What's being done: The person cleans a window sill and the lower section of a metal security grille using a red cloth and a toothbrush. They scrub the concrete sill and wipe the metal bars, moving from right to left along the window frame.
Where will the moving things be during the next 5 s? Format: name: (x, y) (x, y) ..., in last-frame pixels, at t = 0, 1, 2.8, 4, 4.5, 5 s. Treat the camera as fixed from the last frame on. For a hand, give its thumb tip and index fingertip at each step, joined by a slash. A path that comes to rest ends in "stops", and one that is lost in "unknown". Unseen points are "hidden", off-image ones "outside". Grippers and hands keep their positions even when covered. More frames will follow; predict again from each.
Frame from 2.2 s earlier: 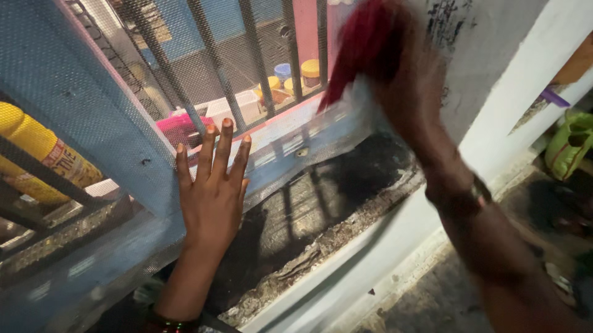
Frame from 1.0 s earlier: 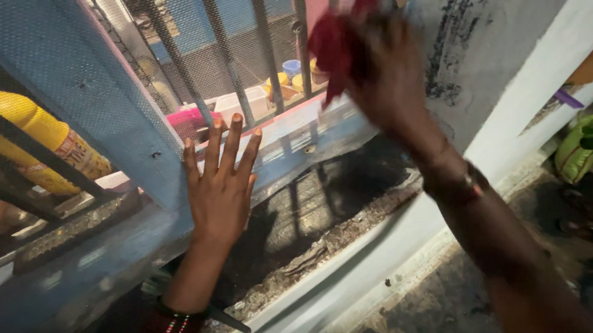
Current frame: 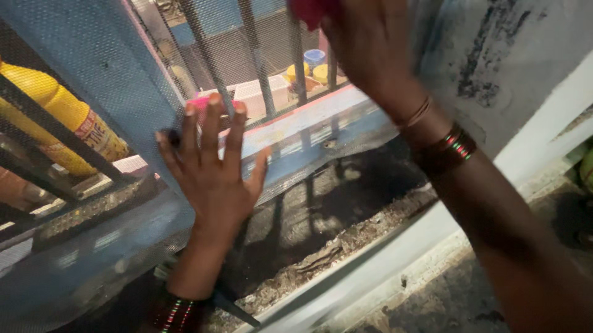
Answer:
red cloth: (310, 11) hidden (39, 68) (231, 184) (203, 113) (237, 198)
left hand: (268, 149)/(242, 109) (161, 126)/(76, 93) (70, 143)/(25, 104) (179, 122)/(122, 84) (179, 121)/(147, 84) (173, 126)/(158, 84)

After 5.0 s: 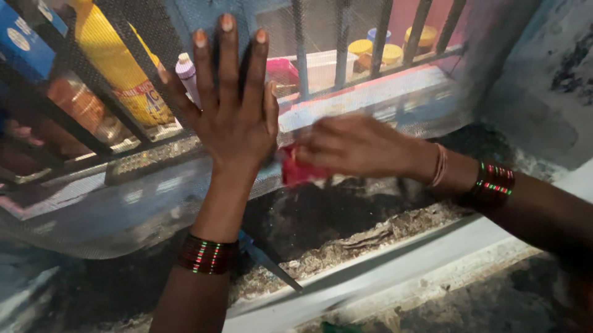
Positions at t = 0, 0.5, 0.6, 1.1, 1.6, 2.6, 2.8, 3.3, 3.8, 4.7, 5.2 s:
red cloth: (300, 166) (292, 153) (291, 157) (393, 144) (356, 127) (398, 121) (471, 103) (513, 54) (461, 148) (470, 133) (502, 147)
left hand: (263, 80)/(259, 34) (271, 88)/(275, 49) (273, 94)/(281, 55) (307, 117)/(307, 75) (328, 142)/(339, 88) (336, 149)/(346, 96) (337, 148)/(347, 98) (338, 148)/(347, 98) (337, 147)/(352, 107) (343, 140)/(357, 112) (368, 168)/(393, 149)
right hand: (314, 153)/(298, 139) (315, 162)/(298, 141) (316, 174)/(296, 157) (407, 161)/(389, 141) (369, 144)/(339, 135) (407, 132)/(386, 119) (476, 117)/(456, 100) (505, 77)/(535, 29) (473, 159)/(472, 130) (475, 160)/(474, 143) (489, 159)/(521, 132)

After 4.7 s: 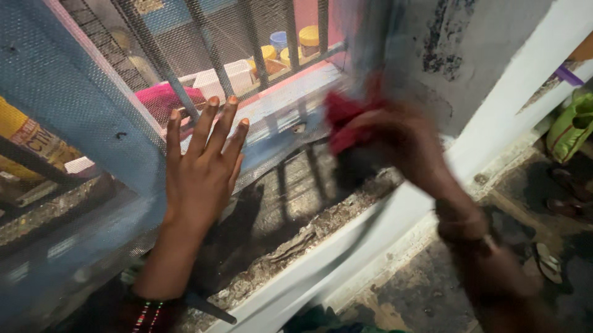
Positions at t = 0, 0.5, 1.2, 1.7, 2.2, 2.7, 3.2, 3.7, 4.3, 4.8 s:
red cloth: (350, 120) (394, 122) (407, 119) (405, 136) (408, 126) (449, 127) (330, 154) (387, 138) (388, 136) (214, 243)
window mesh screen: (208, 85) (208, 85) (208, 85) (210, 88) (213, 85) (215, 84) (216, 88) (214, 90) (212, 92) (249, 131)
left hand: (240, 155)/(243, 125) (275, 174)/(295, 150) (343, 122)/(347, 100) (344, 116)/(345, 101) (348, 117)/(358, 90) (339, 109)/(359, 66) (328, 110)/(347, 56) (332, 116)/(359, 64) (322, 108)/(357, 86) (263, 55)/(255, 40)
right hand: (363, 144)/(354, 130) (387, 135)/(404, 104) (392, 132)/(396, 114) (391, 141)/(397, 131) (354, 131)/(348, 115) (392, 119)/(386, 107) (332, 163)/(317, 150) (342, 152)/(330, 142) (396, 165)/(384, 149) (223, 259)/(211, 227)

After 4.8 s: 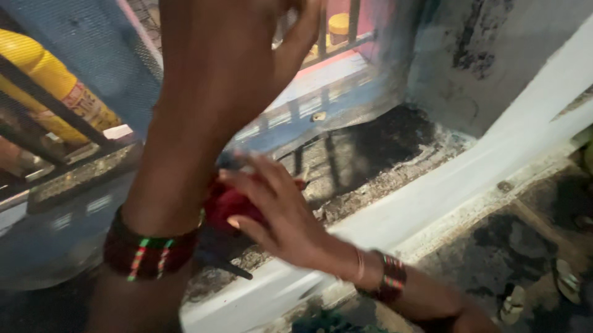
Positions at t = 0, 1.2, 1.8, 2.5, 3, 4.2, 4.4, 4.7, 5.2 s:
red cloth: (232, 203) (203, 195) stops
blue-handled brush: (215, 261) (443, 142) (396, 114) (360, 132) (352, 136) (354, 146) (342, 145) (350, 147) (348, 136)
window mesh screen: (278, 97) (249, 66) stops
left hand: (301, 24)/(295, 8) (365, 120)/(383, 84) (353, 103)/(358, 90) (349, 101)/(345, 97) (347, 101)/(344, 96) (342, 101)/(340, 96) stops
right hand: (238, 220)/(231, 189) (471, 158)/(468, 146) (397, 129)/(402, 132) (371, 146)/(369, 137) (362, 150)/(359, 137) (366, 157)/(366, 145) (355, 166)/(350, 154) (373, 168)/(369, 151) (368, 154)/(362, 140)

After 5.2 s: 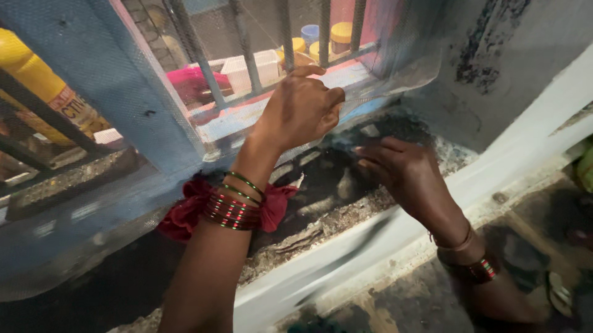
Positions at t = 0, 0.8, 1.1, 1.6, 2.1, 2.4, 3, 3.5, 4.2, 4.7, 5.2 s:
blue-handled brush: (347, 146) (350, 142) (352, 144) (367, 136) (381, 128) (385, 125) (408, 123) (384, 119) (347, 146) (342, 155) (414, 121)
left hand: (335, 108)/(333, 107) (339, 108)/(338, 103) (339, 110)/(336, 105) (340, 109)/(336, 106) (341, 109)/(338, 107) (344, 109)/(340, 105) (344, 107)/(341, 105) (346, 109)/(341, 107) (344, 110)/(341, 106) (340, 104)/(336, 100) (347, 112)/(347, 102)
right hand: (366, 164)/(360, 150) (370, 156)/(364, 144) (369, 165)/(363, 152) (375, 157)/(368, 148) (391, 146)/(386, 135) (393, 139)/(391, 130) (417, 136)/(418, 134) (391, 134)/(393, 129) (356, 156)/(351, 148) (359, 179)/(357, 167) (414, 128)/(418, 135)

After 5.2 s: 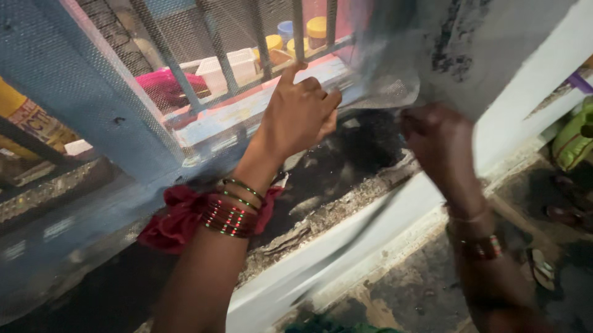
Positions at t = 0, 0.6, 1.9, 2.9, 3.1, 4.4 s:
blue-handled brush: (398, 117) (397, 125) (338, 157) (386, 140) (371, 149) (381, 153)
left hand: (332, 111)/(331, 101) (342, 119)/(334, 112) (343, 120)/(337, 111) (328, 122)/(338, 113) (327, 121)/(337, 111) (336, 122)/(340, 114)
right hand: (398, 123)/(403, 130) (408, 141)/(404, 137) (345, 169)/(342, 161) (397, 135)/(398, 136) (397, 159)/(398, 152) (416, 160)/(412, 150)

